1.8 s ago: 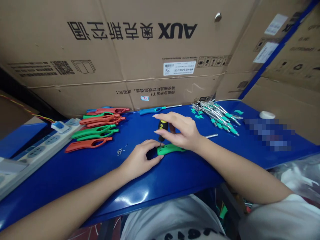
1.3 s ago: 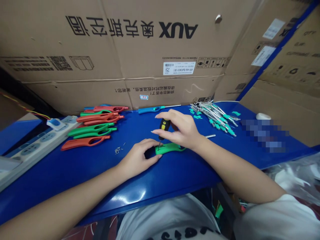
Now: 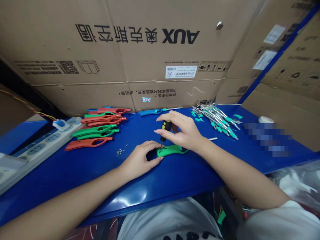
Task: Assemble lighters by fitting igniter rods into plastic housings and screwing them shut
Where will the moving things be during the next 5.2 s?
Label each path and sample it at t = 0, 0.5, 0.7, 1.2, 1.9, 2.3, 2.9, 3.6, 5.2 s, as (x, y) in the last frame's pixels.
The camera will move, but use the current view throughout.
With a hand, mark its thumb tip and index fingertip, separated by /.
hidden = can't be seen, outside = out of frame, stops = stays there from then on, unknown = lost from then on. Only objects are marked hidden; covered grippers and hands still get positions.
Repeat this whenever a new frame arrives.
black and yellow screwdriver: (166, 131) (166, 134) (161, 131) (161, 132) (163, 131) (160, 132) (161, 129) (169, 130) (194, 114)
green lighter: (172, 150) (171, 150) (171, 150) (171, 150) (172, 150) (172, 150) (171, 151) (173, 150) (154, 115)
left hand: (162, 156)/(165, 149) (162, 157)/(165, 150) (162, 157)/(166, 150) (162, 157)/(166, 150) (162, 157)/(165, 150) (162, 157)/(165, 150) (162, 157)/(165, 150) (163, 157)/(169, 146) (144, 119)/(146, 114)
right hand: (158, 132)/(156, 123) (161, 132)/(155, 124) (166, 127)/(150, 117) (164, 127)/(150, 119) (162, 124)/(154, 119) (162, 126)/(151, 119) (161, 126)/(150, 113) (164, 123)/(152, 117) (193, 119)/(191, 116)

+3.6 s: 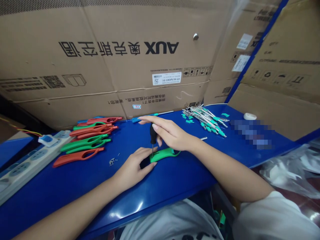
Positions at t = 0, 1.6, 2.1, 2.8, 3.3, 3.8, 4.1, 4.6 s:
black and yellow screwdriver: (154, 136) (185, 117) (188, 117) (187, 119) stops
green lighter: (165, 154) (146, 121) stops
red lighter housing half: (93, 131) (93, 131) (93, 130) (93, 129) (146, 148) (151, 153) (152, 151) (142, 150)
red lighter housing half: (93, 129) (93, 129) (93, 129) (93, 127) (145, 147) (151, 152) (151, 149) (157, 149)
left hand: (156, 163)/(161, 151) (136, 126)/(137, 121) (97, 121)/(94, 120) (105, 132)/(104, 129) (152, 152)/(154, 142) (148, 159)/(150, 146) (149, 155)/(151, 147) (148, 153)/(150, 141)
right hand: (151, 129)/(140, 125) (184, 122)/(182, 119) (188, 120)/(187, 117) (174, 121)/(173, 120) (165, 135)/(162, 135) (163, 155)/(166, 150) (164, 153)/(167, 147) (166, 140)/(171, 143)

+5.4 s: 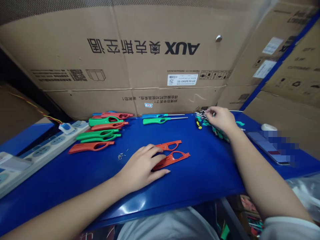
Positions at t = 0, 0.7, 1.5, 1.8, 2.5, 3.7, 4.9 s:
red lighter housing half: (166, 145) (158, 140) stops
red lighter housing half: (169, 160) (167, 158) (163, 153) (161, 149) stops
metal igniter rod with teal tip: hidden hidden (194, 116) (176, 137) (176, 137) (176, 148) (177, 150)
left hand: (168, 170)/(167, 160) (161, 164)/(158, 159) (156, 157)/(153, 154) (154, 154)/(152, 152) (153, 148)/(158, 136) (154, 147)/(159, 143) (156, 150)/(158, 149)
right hand: (207, 115)/(206, 116) (211, 121)/(216, 122) (189, 117)/(191, 118) (175, 140)/(176, 139) (175, 140)/(177, 141) (177, 150)/(177, 151) (180, 147)/(182, 151)

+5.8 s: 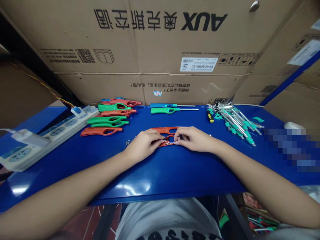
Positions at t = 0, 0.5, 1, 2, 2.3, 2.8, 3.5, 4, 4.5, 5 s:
red lighter housing half: (165, 142) (165, 142) (165, 142) (167, 144) (167, 144) (168, 144) (168, 145) (168, 145) (169, 144) (171, 142)
metal igniter rod with teal tip: (182, 141) (183, 141) (182, 141) (183, 139) (183, 140) (184, 140) (186, 143) (186, 143) (193, 141) (193, 141)
left hand: (163, 140)/(166, 141) (163, 139)/(165, 140) (162, 140)/(165, 142) (165, 149)/(170, 140) (166, 149)/(171, 141) (166, 148)/(170, 145) (160, 151)/(174, 148) (160, 151)/(174, 148) (160, 149)/(172, 147) (160, 146)/(172, 142)
right hand: (175, 142)/(176, 142) (176, 148)/(179, 146) (176, 148)/(179, 146) (177, 142)/(178, 143) (176, 139)/(177, 142) (180, 141)/(180, 142) (185, 148)/(182, 145) (186, 146)/(182, 144) (192, 125)/(189, 123) (226, 113)/(222, 111)

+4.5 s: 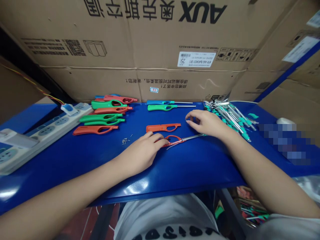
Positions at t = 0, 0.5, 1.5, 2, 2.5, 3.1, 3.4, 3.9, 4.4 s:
small teal plastic trigger: hidden hidden (198, 117) (188, 130) (182, 131) (172, 138) (171, 137) (169, 139) (168, 139)
left hand: (157, 147)/(170, 144) (157, 144)/(169, 140) (162, 145)/(169, 137) (162, 145)/(168, 138) (161, 144)/(165, 138) (162, 145)/(165, 140) stops
right hand: (190, 122)/(187, 120) (223, 109)/(219, 107) (196, 114)/(199, 115) (192, 131)/(192, 130) (187, 133)/(187, 133) (179, 138)/(179, 140) (180, 137)/(179, 139) (175, 140)/(174, 141) (173, 140)/(173, 142)

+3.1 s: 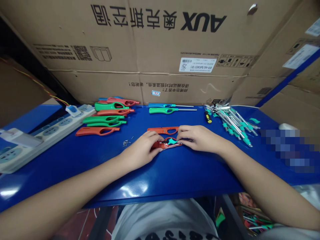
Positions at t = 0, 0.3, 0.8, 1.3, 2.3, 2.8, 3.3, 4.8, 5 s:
right hand: (180, 141)/(179, 143) (180, 141)/(179, 142) (175, 143)/(174, 144) (174, 143)/(173, 145) (175, 141)/(174, 144) (174, 143)/(172, 146) (176, 143)/(172, 144) (173, 139)/(176, 141) (172, 142)/(176, 142)

